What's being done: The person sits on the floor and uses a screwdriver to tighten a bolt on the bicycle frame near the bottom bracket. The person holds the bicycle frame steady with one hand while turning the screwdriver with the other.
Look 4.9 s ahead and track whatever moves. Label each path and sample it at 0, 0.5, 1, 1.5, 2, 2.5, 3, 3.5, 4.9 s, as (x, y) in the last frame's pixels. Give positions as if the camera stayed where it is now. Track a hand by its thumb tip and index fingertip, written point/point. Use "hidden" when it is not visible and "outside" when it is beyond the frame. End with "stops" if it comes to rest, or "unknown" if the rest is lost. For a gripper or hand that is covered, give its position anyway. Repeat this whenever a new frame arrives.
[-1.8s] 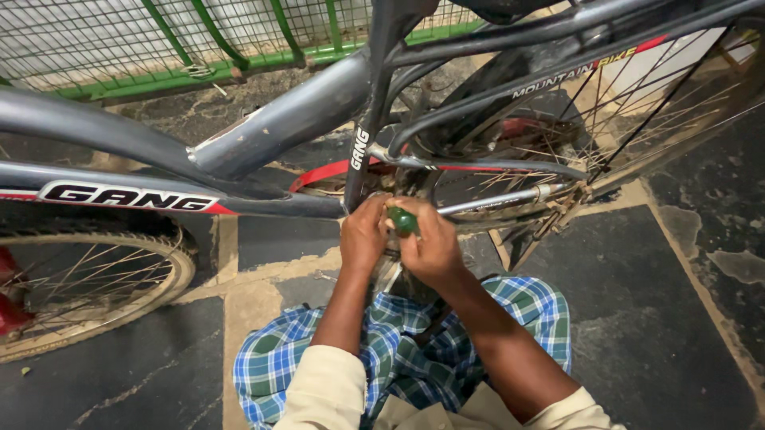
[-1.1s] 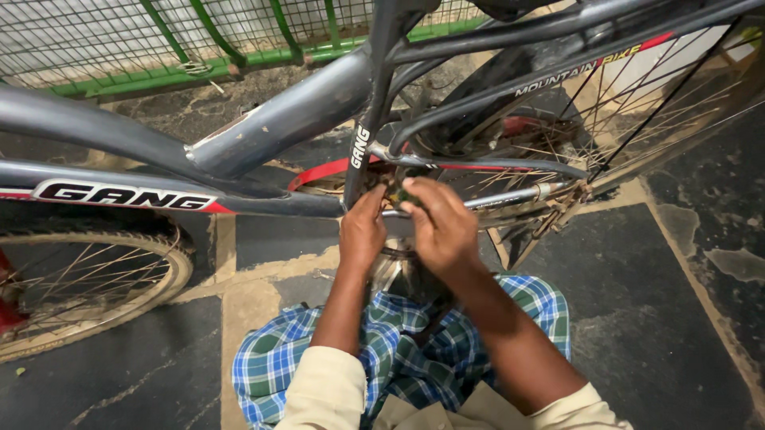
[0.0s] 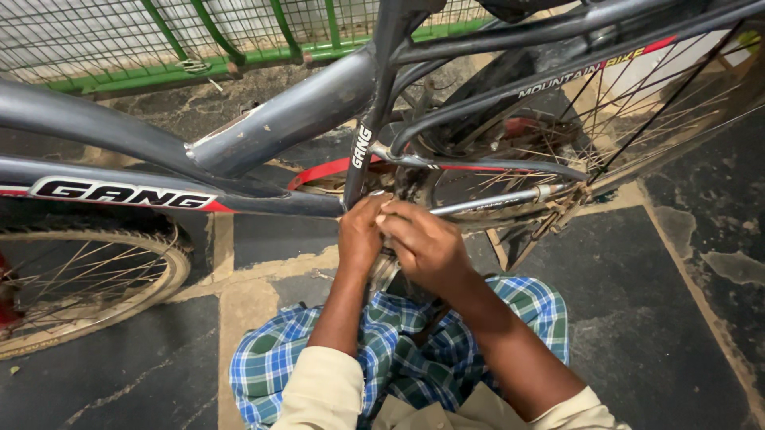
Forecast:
green and yellow screwdriver: (409, 198) (406, 204) (403, 210) (401, 214) (400, 219) (401, 213) (390, 211) (391, 212) (408, 213)
right hand: (389, 229)/(385, 218) (398, 231)/(392, 222) (396, 224)/(410, 208) (401, 221)/(394, 209) (396, 225)/(401, 208) (397, 224)/(407, 206) (398, 227)/(395, 211) (402, 211)/(394, 198) (383, 223)/(386, 210)

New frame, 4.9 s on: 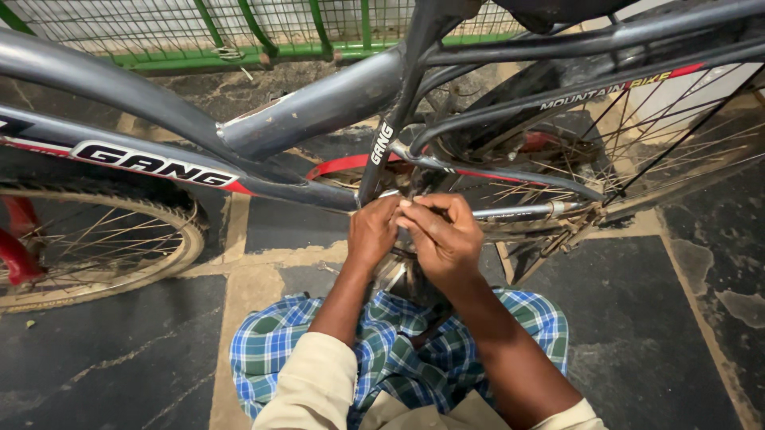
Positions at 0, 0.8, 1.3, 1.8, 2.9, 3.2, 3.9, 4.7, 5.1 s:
green and yellow screwdriver: (428, 211) (413, 215) (417, 208) (416, 206) (415, 202) (419, 197) (412, 218) (415, 214) (417, 212)
right hand: (402, 219)/(407, 207) (403, 226)/(395, 215) (408, 220)/(399, 206) (412, 213)/(400, 205) (423, 209)/(419, 181) (425, 198)/(425, 175) (404, 228)/(395, 219) (399, 234)/(392, 221) (413, 221)/(414, 192)

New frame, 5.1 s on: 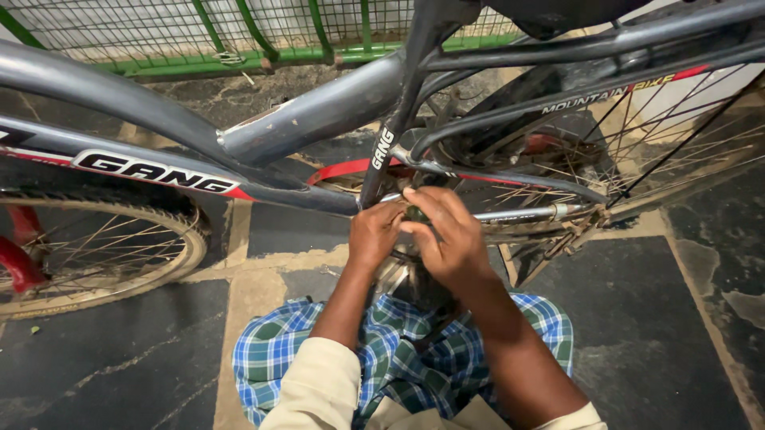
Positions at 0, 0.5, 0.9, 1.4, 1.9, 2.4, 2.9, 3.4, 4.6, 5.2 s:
green and yellow screwdriver: (415, 214) (414, 213) (422, 223) (427, 218) (427, 199) (436, 205) (444, 200) (433, 220) (421, 197) (407, 198)
left hand: (403, 211)/(405, 202) (401, 216)/(408, 201) (405, 217)/(411, 201) (406, 213)/(404, 201) (408, 212)/(408, 208) (406, 209)/(409, 198) (393, 206)/(401, 186) (395, 201)/(399, 184) (404, 205)/(405, 195) (395, 206)/(405, 195)
right hand: (411, 223)/(411, 193) (418, 215)/(409, 198) (410, 227)/(420, 209) (412, 220)/(421, 202) (419, 197)/(424, 162) (425, 204)/(433, 177) (452, 188)/(463, 167) (438, 228)/(450, 221) (423, 195)/(429, 181) (406, 199)/(404, 179)

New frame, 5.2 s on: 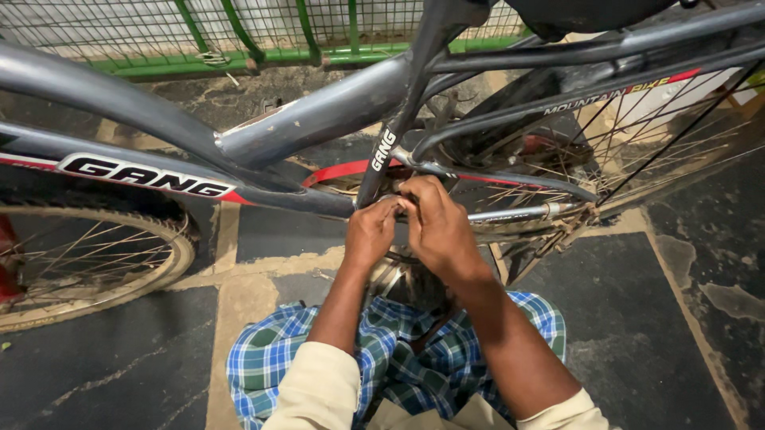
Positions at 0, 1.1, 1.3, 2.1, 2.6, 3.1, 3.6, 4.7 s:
green and yellow screwdriver: (409, 201) (416, 214) (417, 216) (417, 213) (415, 212) (414, 206) (411, 220) (407, 216)
right hand: (407, 201)/(406, 182) (399, 227)/(397, 216) (409, 224)/(402, 216) (414, 223)/(408, 211) (404, 227)/(411, 216) (417, 212)/(414, 186) (405, 239)/(419, 226) (394, 238)/(415, 229)

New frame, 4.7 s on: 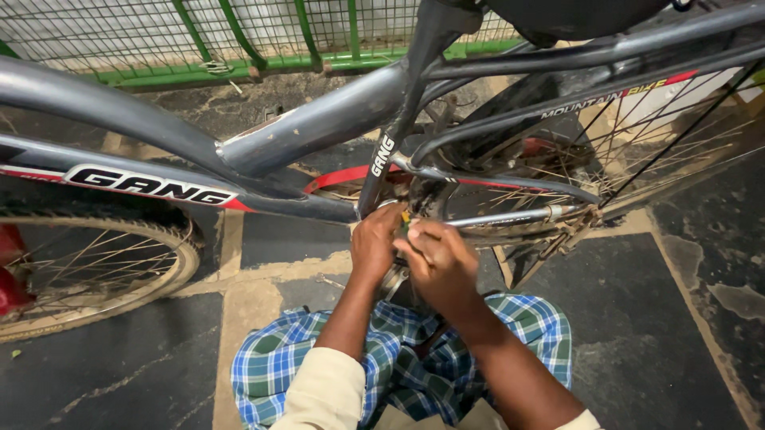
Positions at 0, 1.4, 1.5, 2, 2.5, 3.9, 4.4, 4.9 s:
green and yellow screwdriver: (408, 221) (407, 213) (407, 212) hidden hidden (427, 210) (419, 220) (411, 215)
right hand: (395, 243)/(416, 234) (417, 223)/(400, 205) (417, 212)/(408, 193) (420, 233)/(416, 225) (412, 236)/(420, 218) (433, 205)/(446, 193) (416, 234)/(430, 225) (401, 234)/(410, 224)

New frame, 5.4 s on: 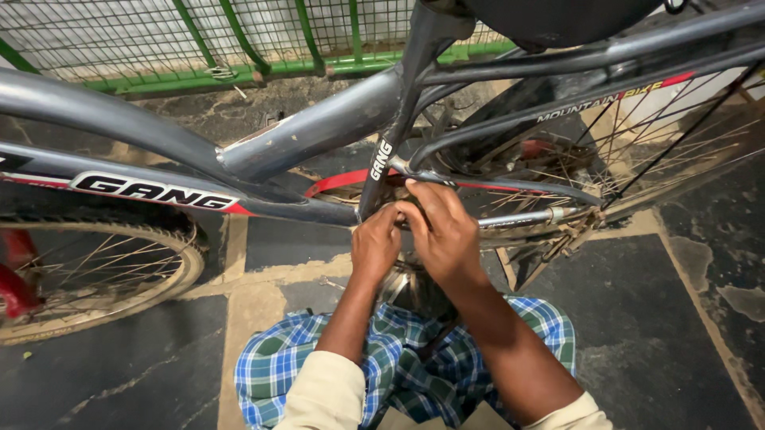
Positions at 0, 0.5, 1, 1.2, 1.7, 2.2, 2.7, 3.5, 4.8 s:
green and yellow screwdriver: hidden hidden hidden hidden hidden (407, 205) (407, 210) (419, 216) (427, 212)
left hand: (391, 226)/(400, 207) (399, 216)/(404, 205) (404, 213)/(407, 198) (398, 214)/(406, 197) (397, 219)/(400, 201) (397, 226)/(403, 210) (403, 220)/(405, 212) (409, 220)/(404, 213) (414, 219)/(411, 210)
right hand: (404, 203)/(413, 181) (406, 202)/(406, 180) (403, 214)/(403, 188) (403, 211)/(407, 185) (412, 213)/(405, 187) (405, 208)/(405, 185) (417, 219)/(415, 205) (428, 210)/(430, 189) (437, 203)/(440, 181)

